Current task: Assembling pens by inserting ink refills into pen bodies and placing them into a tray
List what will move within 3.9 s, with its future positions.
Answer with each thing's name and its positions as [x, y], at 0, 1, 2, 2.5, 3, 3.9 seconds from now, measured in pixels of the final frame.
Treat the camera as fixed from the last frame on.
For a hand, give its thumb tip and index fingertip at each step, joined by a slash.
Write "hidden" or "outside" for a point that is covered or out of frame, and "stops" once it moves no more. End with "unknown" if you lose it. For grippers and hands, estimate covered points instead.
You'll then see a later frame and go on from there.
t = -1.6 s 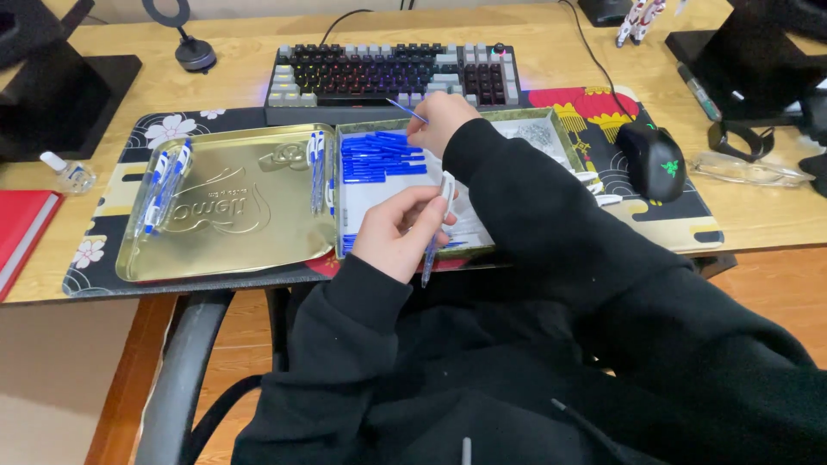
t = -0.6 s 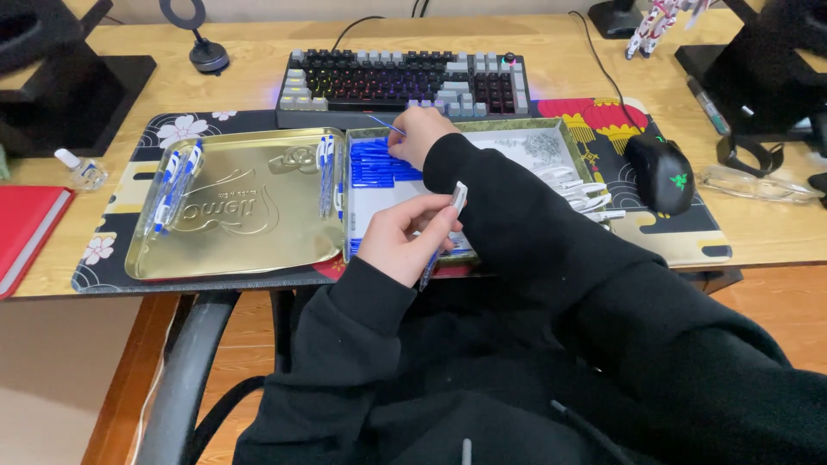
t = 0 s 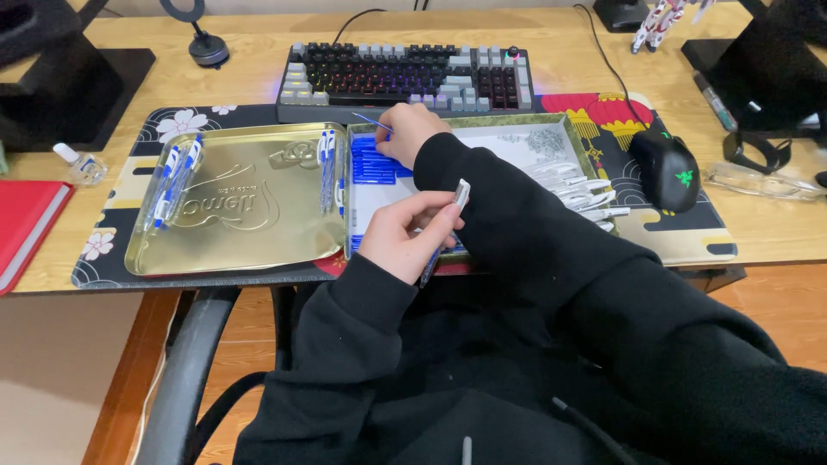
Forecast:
thin blue ink refill: [371, 120] [462, 152] [522, 52] [490, 90] [558, 90] [558, 104]
clear pen body with white clip: [445, 232] [401, 172] [512, 83] [487, 110] [556, 82] [541, 110]
thin blue ink refill: hidden hidden [432, 161] [427, 164] [427, 224] hidden
left hand: [454, 208]/[458, 199] [373, 169]/[368, 167] [423, 196]/[427, 186] [420, 195]/[425, 182] [407, 222]/[409, 218] [419, 236]/[399, 253]
right hand: [382, 146]/[375, 143] [434, 190]/[419, 161] [500, 58]/[479, 72] [451, 119]/[444, 129] [548, 105]/[565, 115] [554, 122]/[563, 129]

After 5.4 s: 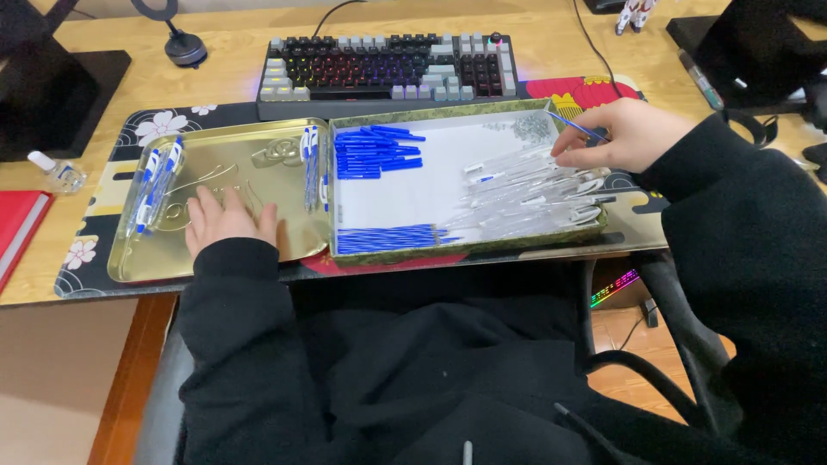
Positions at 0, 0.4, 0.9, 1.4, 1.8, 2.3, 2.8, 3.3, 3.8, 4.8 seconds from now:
thin blue ink refill: [576, 127] [571, 125] [571, 125] [558, 100] [537, 115] [527, 129] [518, 139] [487, 159] [540, 118] [508, 178]
clear pen body with white clip: [306, 164] [306, 164] [306, 164] [303, 158] [290, 170] [286, 180] [317, 121] [456, 219] [430, 211] [436, 199]
left hand: [270, 203]/[230, 191] [255, 212]/[216, 203] [234, 206]/[200, 201] [316, 200]/[308, 179] [292, 196]/[285, 198] [286, 202]/[267, 201] [308, 169]/[298, 149] [444, 194]/[465, 191] [418, 181]/[431, 168] [420, 184]/[409, 161]
right hand: [559, 163]/[559, 160] [553, 155]/[551, 152] [554, 151]/[548, 147] [547, 121]/[529, 134] [529, 132]/[512, 145] [517, 144]/[499, 151] [505, 144]/[480, 162] [464, 173]/[444, 161] [505, 124]/[465, 127] [456, 170]/[436, 171]

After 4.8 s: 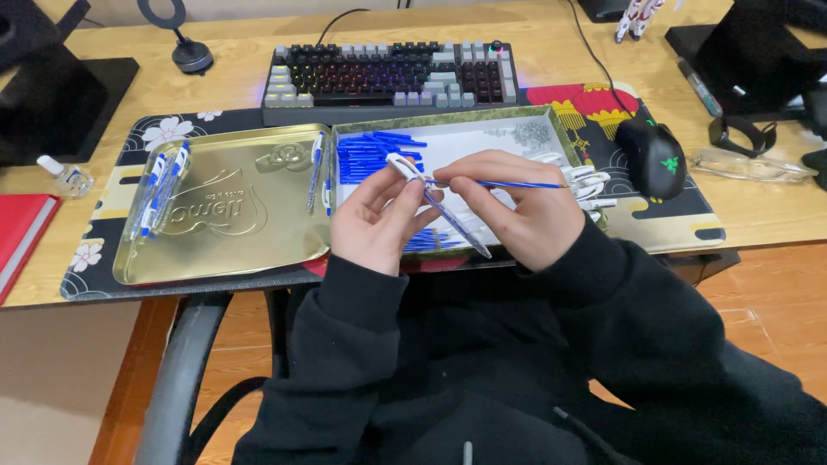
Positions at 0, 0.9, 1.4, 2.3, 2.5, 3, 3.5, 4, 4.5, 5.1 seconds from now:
thin blue ink refill: [507, 183] [503, 168] [500, 171] [511, 164] [515, 149] [509, 136] [522, 83] [407, 117] [376, 116] [377, 117]
clear pen body with white clip: [437, 204] [439, 201] [439, 207] [447, 215] [443, 212] [460, 231] [453, 234] [420, 217] stops
blue pen plunger: hidden hidden hidden hidden hidden [475, 186] [494, 120] [397, 128] hidden hidden
left hand: [421, 189]/[410, 167] [432, 195]/[419, 168] [432, 194]/[424, 171] [439, 202]/[428, 174] [434, 198]/[424, 174] [471, 224]/[460, 205] [459, 216]/[461, 197] [420, 193]/[420, 175] stops
right hand: [455, 175]/[437, 176] [460, 171]/[442, 186] [458, 173]/[439, 181] [467, 168]/[445, 189] [487, 143]/[459, 177] [476, 158]/[465, 163] [525, 100]/[500, 106] [413, 127]/[407, 127] [393, 137]/[387, 133] [386, 127]/[384, 127]

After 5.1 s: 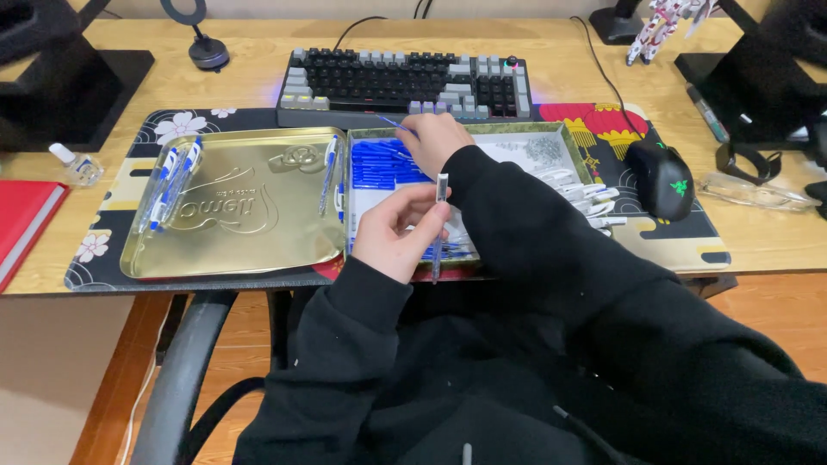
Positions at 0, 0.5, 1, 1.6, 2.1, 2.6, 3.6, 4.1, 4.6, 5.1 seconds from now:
thin blue ink refill: [394, 124] [425, 127] [493, 132] [560, 53] [551, 69] [568, 78] [576, 151] [580, 171] [584, 178] [610, 151]
clear pen body with white clip: [439, 229] [421, 214] [405, 174] [493, 78] [518, 94] [557, 88] [562, 206] hidden hidden hidden
thin blue ink refill: hidden hidden hidden [439, 161] [446, 141] [415, 237] hidden hidden hidden hidden
left hand: [444, 204]/[446, 188] [413, 192]/[408, 164] [365, 174]/[365, 165] [425, 198]/[428, 194] [411, 191]/[415, 190] [396, 240]/[393, 240] [448, 266]/[434, 249] [434, 267]/[421, 247] [434, 266]/[417, 246] [263, 201]/[234, 185]
right hand: [403, 134]/[400, 134] [411, 139]/[404, 150] [448, 177]/[439, 170] [484, 78]/[480, 92] [490, 78]/[496, 119] [553, 108]/[572, 118] [559, 185]/[557, 176] [569, 205]/[563, 196] [573, 222]/[567, 210] [583, 179]/[577, 176]

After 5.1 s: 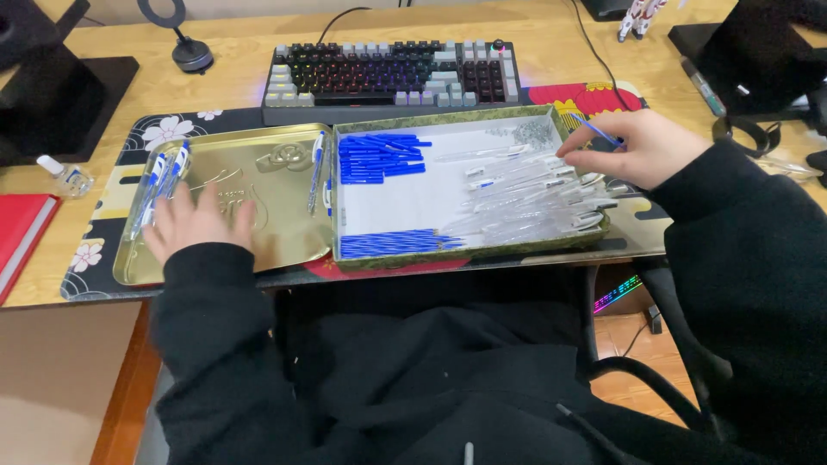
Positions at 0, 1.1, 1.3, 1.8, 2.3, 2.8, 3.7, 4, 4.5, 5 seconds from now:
thin blue ink refill: [597, 130] [564, 134] [562, 134] [568, 112] [554, 163] [493, 206] [492, 179] [541, 132] [565, 131] [579, 124]
clear pen body with white clip: hidden [166, 205] [170, 208] [188, 174] [426, 188] [435, 196] [451, 212] [431, 218] [457, 222] [466, 224]
blue pen plunger: hidden hidden hidden [125, 201] [357, 164] [392, 177] [416, 181] [434, 152] [490, 177] [501, 172]
left hand: [249, 201]/[221, 187] [169, 228]/[147, 240] [173, 228]/[161, 237] [146, 191]/[135, 180] [383, 172]/[391, 156] [419, 184]/[426, 170] [450, 205]/[439, 176] [445, 197]/[432, 174] [473, 219]/[466, 198] [464, 217]/[486, 210]
right hand: [570, 162]/[565, 158] [553, 150]/[542, 156] [553, 151]/[541, 159] [559, 130]/[557, 155] [509, 152]/[484, 145] [461, 201]/[433, 184] [469, 176]/[460, 194] [515, 128]/[483, 140] [499, 154]/[487, 157] [518, 138]/[501, 150]

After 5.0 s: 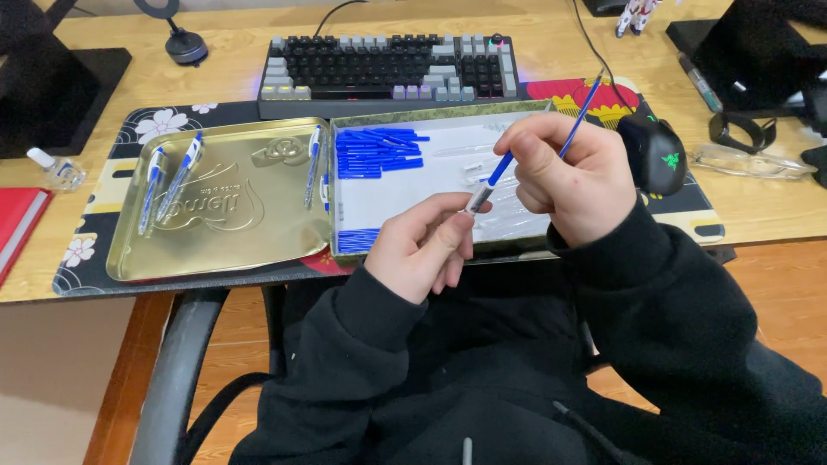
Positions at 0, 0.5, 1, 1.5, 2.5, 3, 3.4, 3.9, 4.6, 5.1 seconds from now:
thin blue ink refill: [579, 119] [566, 126] [523, 154] [518, 163] [396, 110] [385, 120] [376, 134] [376, 132] [389, 115] [469, 161]
clear pen body with white clip: [465, 220] [440, 213] [443, 215] [444, 221] [410, 192] [413, 192] [417, 193] [421, 197] [415, 191] [407, 185]
blue pen plunger: [500, 168] [496, 181] [476, 207] [475, 215] hidden hidden hidden hidden hidden hidden
left hand: [463, 213]/[485, 205] [469, 212]/[475, 198] [465, 217]/[471, 215] [468, 227]/[471, 222] [428, 187]/[439, 182] [428, 191]/[443, 185] [431, 197]/[446, 191] [436, 200]/[450, 196] [430, 190]/[438, 175] [415, 181]/[431, 180]
right hand: [518, 133]/[501, 146] [515, 130]/[498, 141] [479, 166]/[467, 177] [476, 174]/[463, 182] [412, 123]/[412, 123] [404, 137]/[399, 135] [396, 149]/[394, 148] [395, 148]/[394, 147] [402, 135]/[389, 129] [454, 180]/[425, 165]

